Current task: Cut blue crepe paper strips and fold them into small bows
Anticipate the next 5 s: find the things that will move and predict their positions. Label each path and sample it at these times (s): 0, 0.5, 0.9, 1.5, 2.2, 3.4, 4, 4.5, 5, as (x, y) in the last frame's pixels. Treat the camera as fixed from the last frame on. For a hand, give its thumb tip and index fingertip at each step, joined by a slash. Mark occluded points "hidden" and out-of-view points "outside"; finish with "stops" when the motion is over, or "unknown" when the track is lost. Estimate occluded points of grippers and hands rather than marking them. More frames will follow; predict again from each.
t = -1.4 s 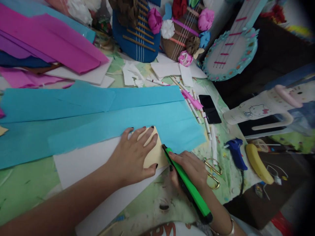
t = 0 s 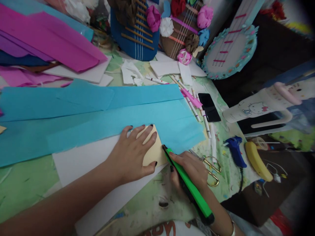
green utility knife: (188, 184) (189, 185) (191, 190) (191, 191) (192, 193) (193, 197) (193, 198) (196, 201) (193, 197)
right hand: (176, 165)/(169, 156) (176, 167)/(170, 158) (178, 169)/(171, 159) (178, 170)/(171, 160) (179, 172)/(172, 163) (180, 176)/(174, 165) (180, 177)/(173, 167) (182, 181)/(176, 168) (181, 178)/(175, 166)

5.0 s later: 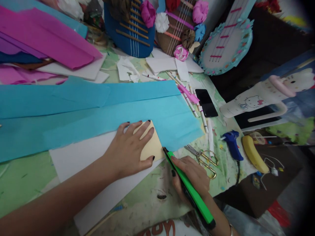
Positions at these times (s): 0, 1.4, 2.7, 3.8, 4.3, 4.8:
green utility knife: (189, 187) (188, 187) (190, 191) (191, 193) (192, 197) (192, 196)
right hand: (178, 171)/(171, 159) (176, 170)/(169, 159) (177, 172)/(172, 162) (178, 176)/(171, 165) (179, 179)/(174, 167) (180, 179)/(174, 169)

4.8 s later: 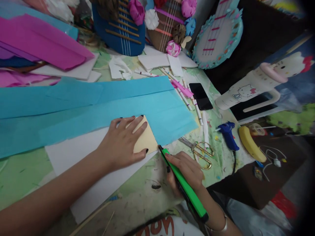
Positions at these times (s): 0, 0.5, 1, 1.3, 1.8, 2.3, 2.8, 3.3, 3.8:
green utility knife: (183, 183) (185, 188) (185, 189) (185, 188) (189, 178) (188, 170) (191, 128) (179, 118) (179, 118)
pale yellow paper template: (141, 140) (141, 140) (141, 140) (141, 140) (141, 142) (140, 153) (124, 164) (76, 158) (74, 157)
left hand: (143, 146)/(145, 125) (142, 146)/(145, 125) (142, 147)/(146, 125) (142, 146)/(146, 125) (144, 148)/(145, 128) (147, 155)/(150, 131) (133, 172)/(136, 152) (136, 165)/(140, 147) (139, 141)/(142, 138)
right hand: (172, 169)/(165, 159) (173, 171)/(167, 159) (174, 172)/(167, 161) (173, 172)/(168, 161) (176, 166)/(175, 154) (174, 158)/(176, 147) (175, 123)/(176, 109) (168, 116)/(167, 111) (168, 118)/(166, 112)

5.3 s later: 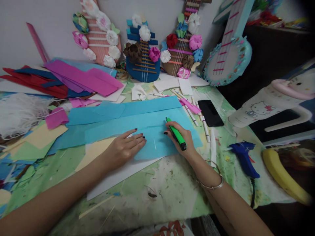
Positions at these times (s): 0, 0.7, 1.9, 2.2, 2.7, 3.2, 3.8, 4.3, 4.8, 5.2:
green utility knife: (176, 133) (169, 139) (169, 140) (169, 140) (169, 141) (185, 137) (183, 140) (183, 141) (176, 132) (176, 132)
left hand: (139, 146)/(146, 143) (142, 156)/(150, 151) (142, 156)/(150, 155) (141, 156)/(150, 154) (142, 156)/(150, 154) (142, 158)/(150, 155) (141, 159)/(149, 156) (143, 159)/(149, 156) (140, 158)/(148, 154) (140, 158)/(149, 155)
right hand: (166, 131)/(166, 128) (159, 149)/(158, 132) (159, 148)/(157, 133) (160, 147)/(157, 132) (161, 145)/(157, 133) (170, 137)/(168, 139) (168, 141)/(164, 143) (167, 143)/(164, 146) (162, 141)/(165, 137) (166, 136)/(166, 141)

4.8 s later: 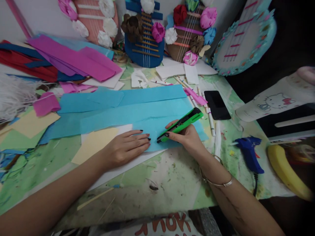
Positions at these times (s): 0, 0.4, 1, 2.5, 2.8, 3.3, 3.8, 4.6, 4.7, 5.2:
green utility knife: (181, 125) (181, 124) (184, 122) (184, 122) (184, 123) (198, 124) (176, 127) (169, 132) stops
right hand: (166, 134)/(168, 129) (170, 128)/(170, 133) (174, 126)/(170, 127) (173, 127)/(171, 129) (173, 127)/(171, 130) (180, 124)/(178, 119) (174, 132)/(166, 119) (161, 146)/(160, 129) stops

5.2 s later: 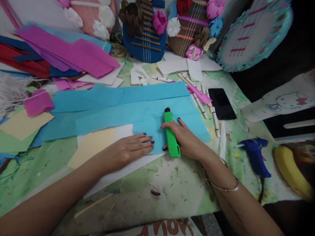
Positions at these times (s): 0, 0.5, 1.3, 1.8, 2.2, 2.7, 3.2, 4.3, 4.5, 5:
green utility knife: (171, 134) (171, 133) (172, 134) (173, 134) (174, 134) (181, 139) (180, 134) (189, 136) (192, 136) (177, 140)
left hand: (143, 154)/(155, 152) (143, 153)/(156, 151) (141, 145)/(151, 140) (139, 150)/(151, 145) (146, 148)/(152, 139) (140, 143)/(149, 139) (142, 144)/(151, 142) (138, 144)/(151, 142) (140, 146)/(151, 142) (144, 147)/(153, 136)
right hand: (163, 148)/(161, 130) (163, 149)/(161, 130) (165, 149)/(163, 130) (166, 148)/(163, 130) (167, 150)/(164, 130) (184, 143)/(171, 136) (183, 135)/(170, 131) (187, 132)/(175, 131) (186, 132)/(177, 131) (175, 140)/(165, 135)

